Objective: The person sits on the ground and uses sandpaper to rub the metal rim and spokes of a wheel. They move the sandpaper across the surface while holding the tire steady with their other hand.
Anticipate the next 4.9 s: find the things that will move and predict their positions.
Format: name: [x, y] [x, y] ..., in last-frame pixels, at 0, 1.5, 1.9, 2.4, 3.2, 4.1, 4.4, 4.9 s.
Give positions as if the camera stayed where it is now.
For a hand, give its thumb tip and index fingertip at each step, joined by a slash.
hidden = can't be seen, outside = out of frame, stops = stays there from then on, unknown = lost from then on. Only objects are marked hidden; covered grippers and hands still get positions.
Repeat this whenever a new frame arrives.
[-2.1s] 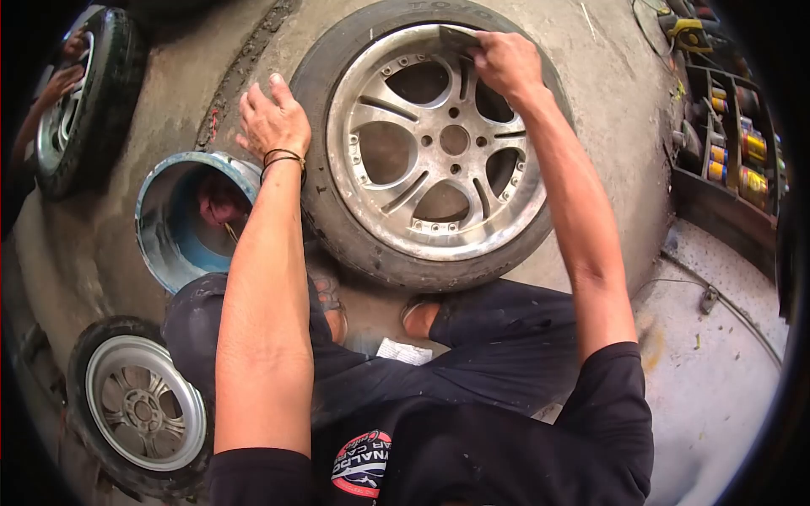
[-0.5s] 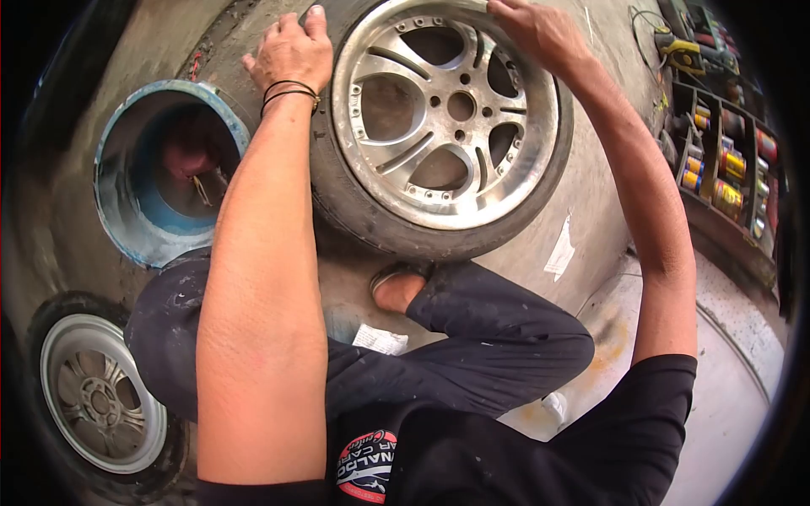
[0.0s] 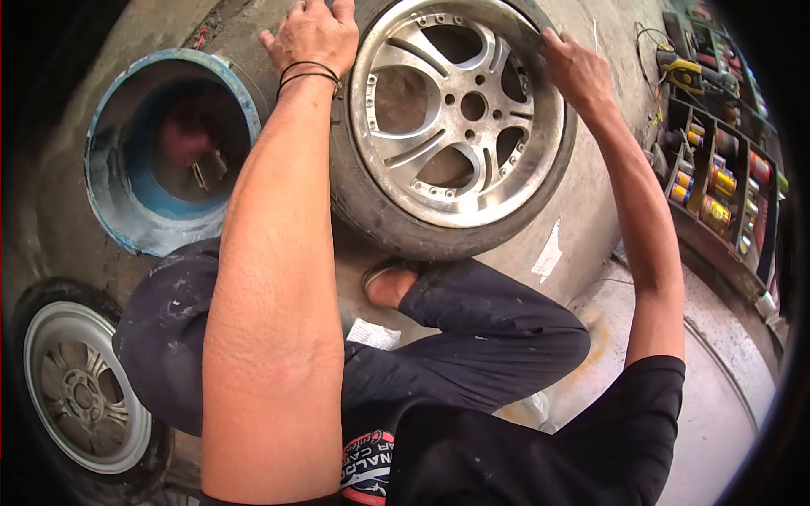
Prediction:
gray sandpaper sheet: [545, 40] [558, 100] [588, 127] [567, 152] [560, 171] [541, 159] [576, 102] [562, 141]
right hand: [551, 51]/[546, 41] [566, 116]/[570, 114] [591, 125]/[594, 121] [568, 150]/[571, 147] [564, 169]/[565, 170] [547, 151]/[553, 148] [577, 93]/[582, 92] [563, 126]/[562, 118]

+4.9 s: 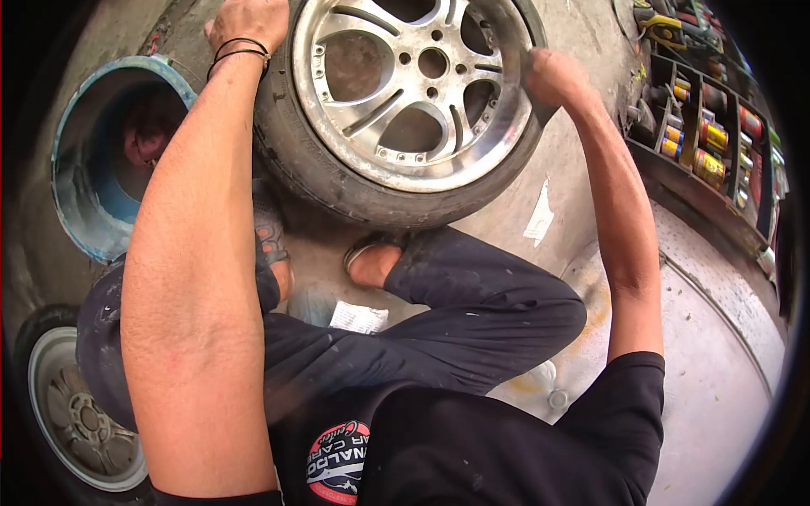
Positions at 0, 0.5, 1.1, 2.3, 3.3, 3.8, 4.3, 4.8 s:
gray sandpaper sheet: [537, 91] [527, 95] [512, 122] [518, 101] [521, 67] [527, 122] [527, 42] [535, 53]
right hand: [535, 74]/[534, 68] [527, 82]/[528, 76] [522, 103]/[538, 103] [520, 94]/[532, 93] [524, 57]/[527, 56] [529, 114]/[536, 113] [529, 36]/[536, 31] [537, 48]/[549, 44]

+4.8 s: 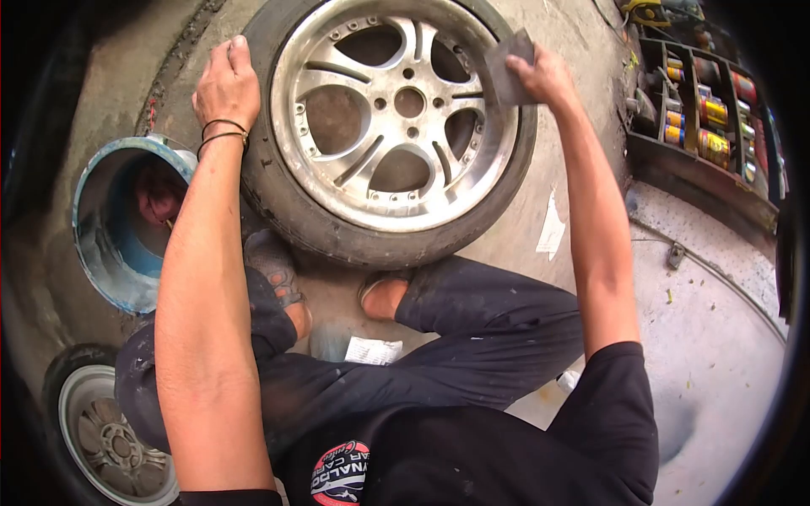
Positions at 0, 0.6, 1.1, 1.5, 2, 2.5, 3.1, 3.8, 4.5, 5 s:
gray sandpaper sheet: [511, 70] [515, 79] [532, 90] [473, 60] [433, 25] [437, 25] [366, 32] [379, 24] [362, 32] [409, 14]
right hand: [511, 64]/[524, 57] [509, 71]/[515, 60] [523, 72]/[525, 71] [491, 65]/[502, 71] [452, 20]/[465, 17] [453, 12]/[456, 20] [383, 13]/[394, 16] [392, 5]/[404, 3] [373, 8]/[388, 9] [412, 6]/outside

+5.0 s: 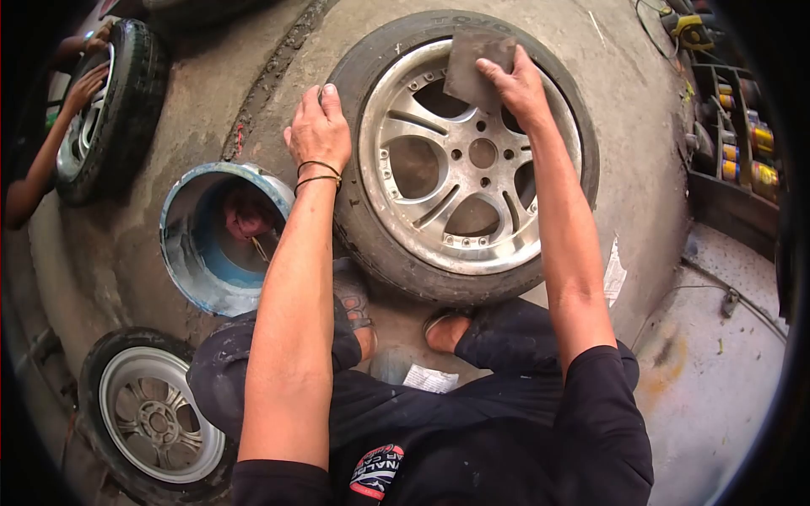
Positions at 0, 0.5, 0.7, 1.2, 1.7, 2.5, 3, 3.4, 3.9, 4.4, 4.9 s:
gray sandpaper sheet: [478, 68] [440, 45] [456, 41] [492, 76] [459, 75] [428, 84] [422, 97] [409, 106] [492, 121] [438, 153] [564, 101]
right hand: [481, 61]/[490, 50] [453, 39]/[462, 19] [456, 36]/[465, 29] [489, 64]/[506, 59] [459, 57]/[479, 48] [425, 69]/[446, 53] [426, 77]/[448, 57] [406, 96]/[423, 69] [486, 110]/[489, 103] [435, 142]/[439, 133] [579, 103]/[560, 98]

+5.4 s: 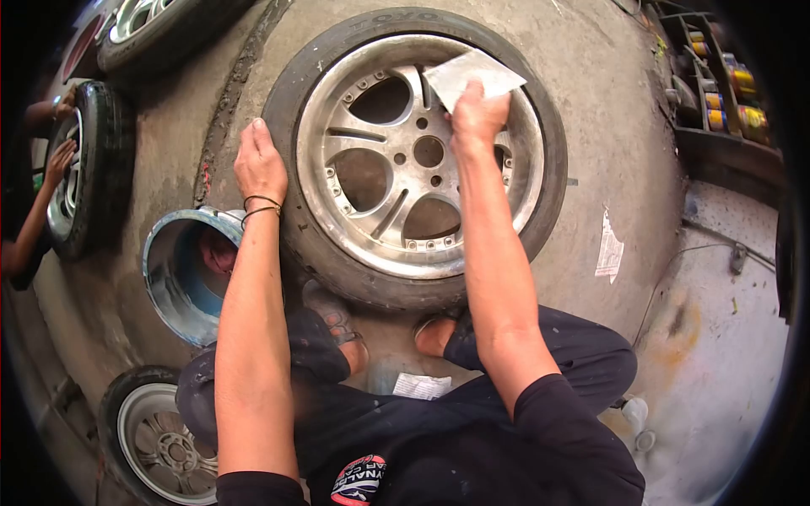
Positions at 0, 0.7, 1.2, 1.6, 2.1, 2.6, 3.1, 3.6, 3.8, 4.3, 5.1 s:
gray sandpaper sheet: [471, 80] [381, 80] [408, 72] [441, 35] [375, 40] [451, 29] [519, 57] [450, 54] [449, 53] [372, 70] [430, 50]
right hand: [471, 79]/[478, 78] [385, 75]/[395, 73] [401, 77]/[407, 79] [442, 45]/[451, 35] [387, 42]/[397, 22] [439, 34]/[446, 26] [491, 63]/[498, 55] [449, 58]/[440, 41] [455, 62]/[443, 45] [395, 62]/[390, 57] [437, 53]/[431, 39]

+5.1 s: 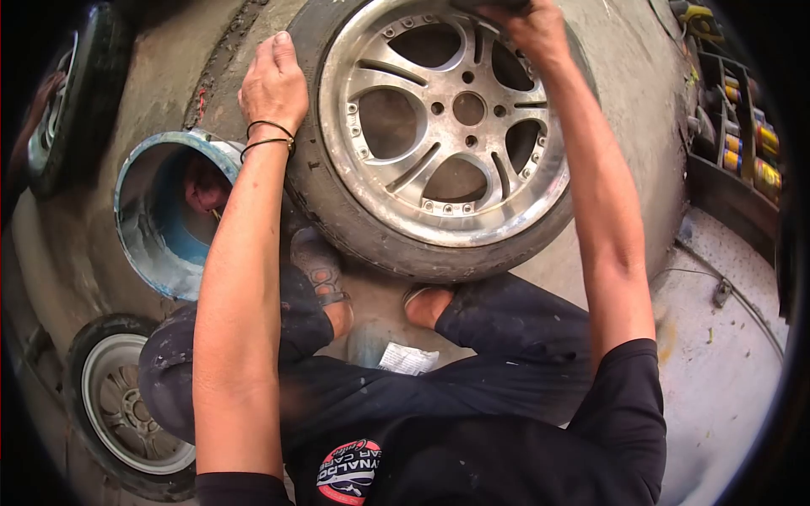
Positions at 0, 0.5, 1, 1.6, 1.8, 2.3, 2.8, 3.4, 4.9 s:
gray sandpaper sheet: [496, 6] hidden hidden hidden hidden outside [599, 104] [581, 47] [467, 18]
right hand: [504, 12]/outside [454, 1]/outside outside outside outside [464, 6]/outside [583, 110]/[584, 117] [570, 54]/[570, 47] [471, 14]/[471, 19]

